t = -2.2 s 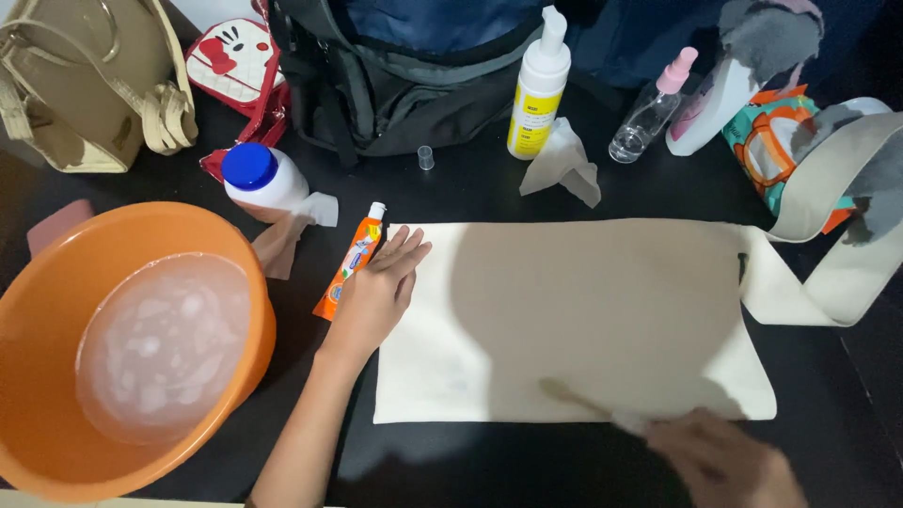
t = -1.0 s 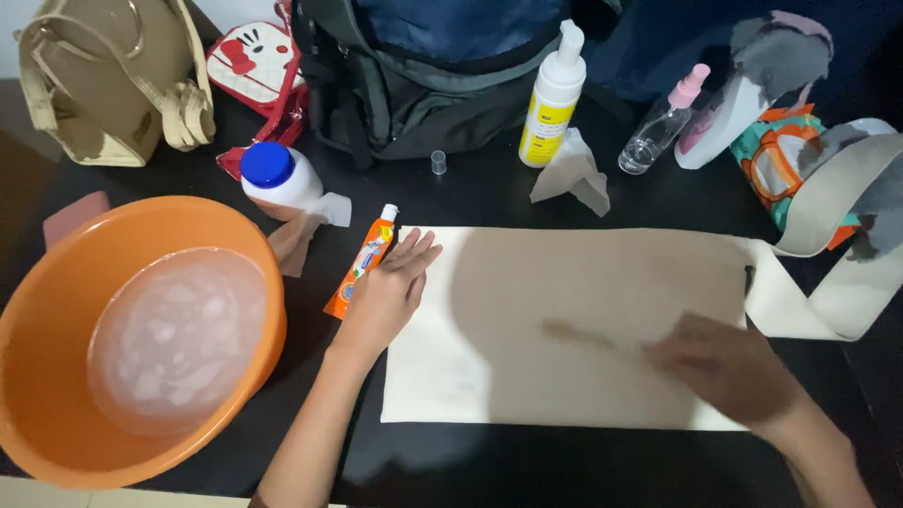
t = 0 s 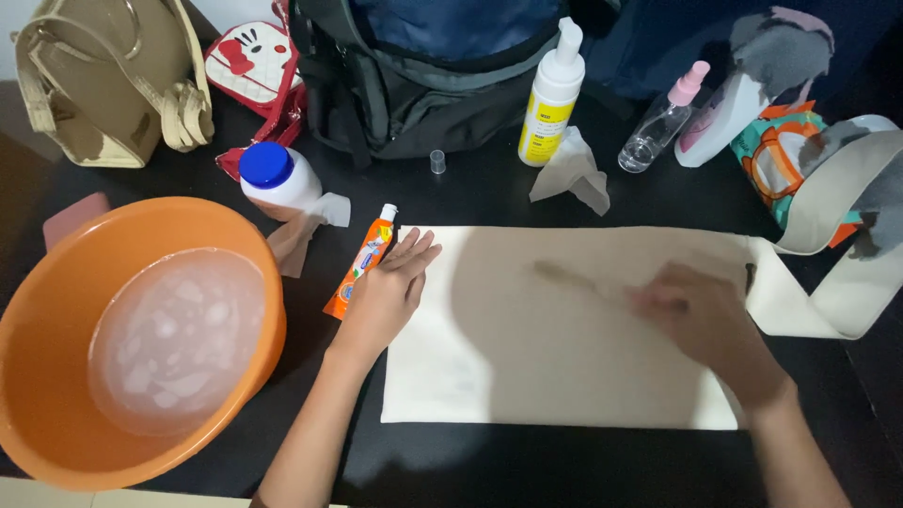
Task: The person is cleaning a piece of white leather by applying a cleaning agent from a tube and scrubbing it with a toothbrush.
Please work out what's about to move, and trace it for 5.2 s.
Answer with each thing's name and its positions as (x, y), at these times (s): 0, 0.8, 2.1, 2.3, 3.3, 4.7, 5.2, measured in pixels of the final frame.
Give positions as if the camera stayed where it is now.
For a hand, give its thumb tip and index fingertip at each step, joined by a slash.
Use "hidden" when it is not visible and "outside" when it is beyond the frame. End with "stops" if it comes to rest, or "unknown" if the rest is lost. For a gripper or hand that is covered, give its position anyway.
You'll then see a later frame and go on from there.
toothbrush with tan head and white handle: (600, 288) (588, 374) (556, 396) (550, 341) (599, 406) (537, 460) (595, 463)
right hand: (635, 303)/(637, 315) (625, 372)/(616, 378) (591, 396)/(578, 401) (584, 360)/(570, 360) (634, 417)/(622, 418) (558, 476)/outside (608, 468)/(622, 495)

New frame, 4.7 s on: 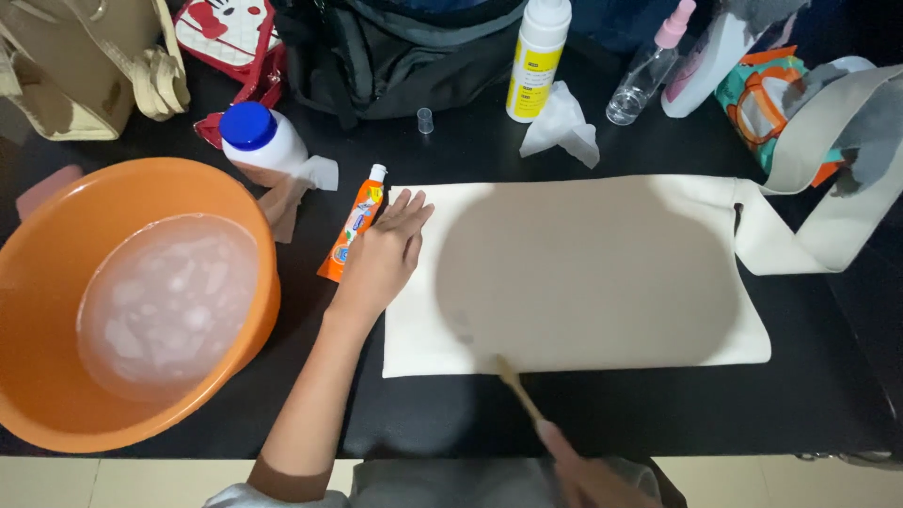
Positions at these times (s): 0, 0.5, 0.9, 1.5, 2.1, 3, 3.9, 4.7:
toothbrush with tan head and white handle: (535, 413) (591, 411) (206, 250) (155, 290) (375, 280) (573, 297) (547, 270) (535, 216)
left hand: (415, 233)/(432, 206) (414, 235)/(430, 206) (427, 235)/(432, 207) (388, 244)/(402, 230) (407, 241)/(431, 211) (435, 244)/(441, 202) (435, 234)/(444, 208) (434, 233)/(441, 209)
right hand: (556, 426)/(549, 472) (603, 414)/(618, 440) (263, 259)/(270, 252) (250, 285)/(255, 301) (441, 305)/(419, 284) (612, 299)/(578, 288) (574, 269)/(576, 274) (567, 228)/(565, 226)

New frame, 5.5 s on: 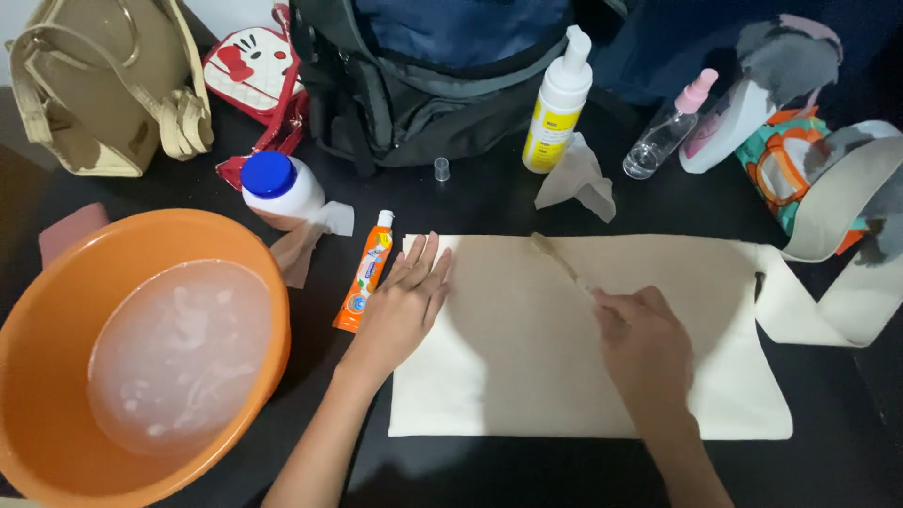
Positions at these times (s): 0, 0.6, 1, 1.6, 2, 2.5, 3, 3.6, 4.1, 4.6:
toothbrush with tan head and white handle: (578, 282) (597, 297) (554, 359) (573, 401) (602, 407) (625, 419) (586, 367) (563, 283) (532, 268) (540, 279)
right hand: (591, 310)/(590, 305) (614, 331)/(608, 327) (611, 386)/(594, 363) (615, 425)/(601, 405) (634, 450)/(615, 418) (661, 474)/(635, 441) (622, 405)/(597, 384) (593, 316)/(578, 303) (566, 296)/(548, 282) (576, 299)/(565, 297)

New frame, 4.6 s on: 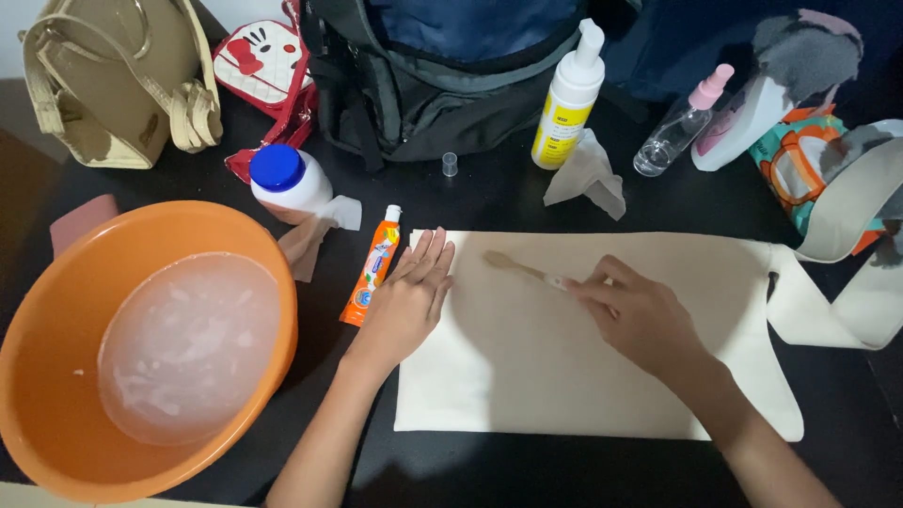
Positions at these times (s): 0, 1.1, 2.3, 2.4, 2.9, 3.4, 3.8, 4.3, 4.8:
toothbrush with tan head and white handle: (547, 278) (612, 431) (603, 340) (603, 406) (585, 269) (592, 299) (617, 385) (625, 372) (633, 294)
right hand: (583, 299)/(572, 297) (662, 450)/(638, 439) (648, 356)/(627, 353) (645, 405)/(619, 402) (624, 293)/(608, 279) (631, 316)/(635, 317) (647, 375)/(655, 390) (653, 359)/(668, 375) (674, 309)/(655, 304)

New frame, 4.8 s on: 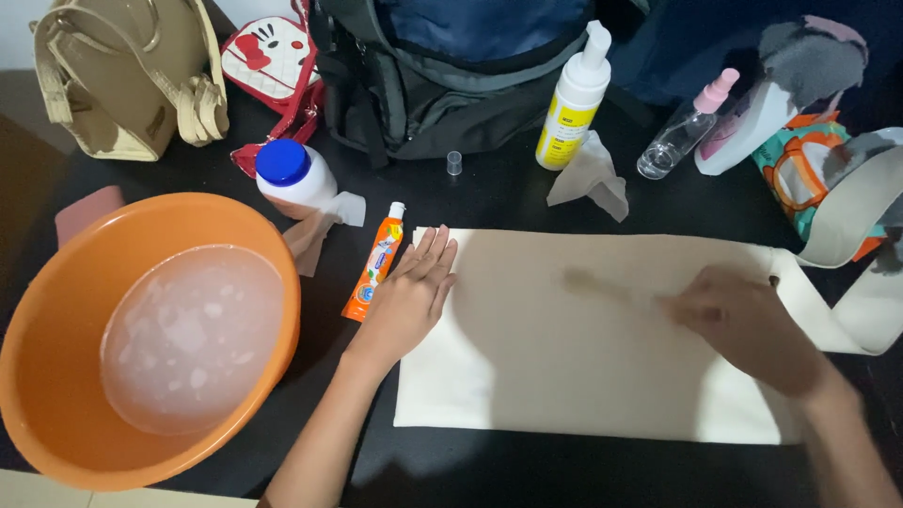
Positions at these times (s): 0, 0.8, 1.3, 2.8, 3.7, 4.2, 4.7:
toothbrush with tan head and white handle: (635, 296) (635, 323) (604, 304) (577, 284) (555, 252) (566, 393) (574, 301)
right hand: (676, 312)/(657, 307) (674, 329)/(658, 325) (628, 358)/(617, 313) (571, 334)/(576, 294) (600, 269)/(573, 256) (628, 399)/(569, 387) (640, 314)/(591, 296)

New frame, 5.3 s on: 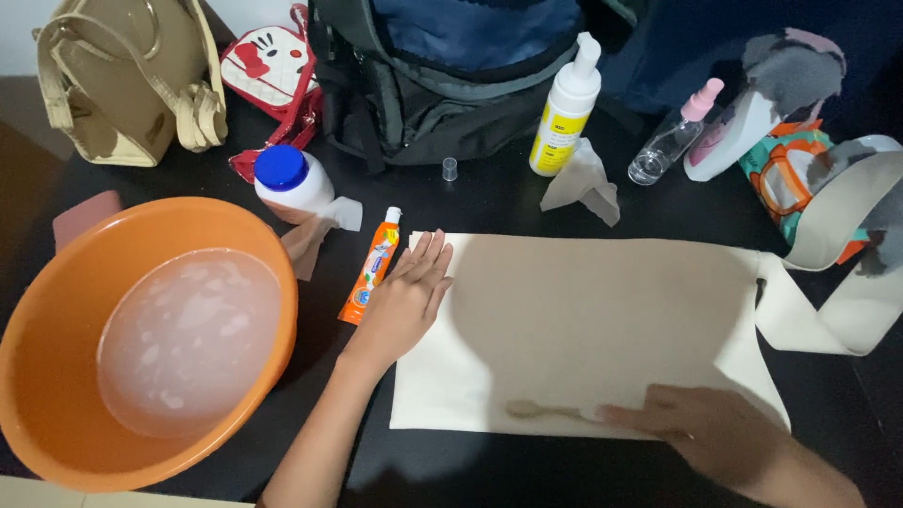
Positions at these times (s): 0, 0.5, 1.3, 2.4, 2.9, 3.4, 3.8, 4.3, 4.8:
toothbrush with tan head and white handle: (584, 415) (587, 279) (611, 357) (622, 272) (646, 431) (601, 261) (634, 423) (582, 289) (579, 319)
right hand: (667, 413)/(598, 404) (650, 297)/(605, 279) (693, 370)/(633, 351) (684, 307)/(644, 277) (697, 466)/(681, 397) (655, 288)/(618, 261) (665, 419)/(686, 448) (635, 316)/(599, 291) (639, 335)/(598, 312)

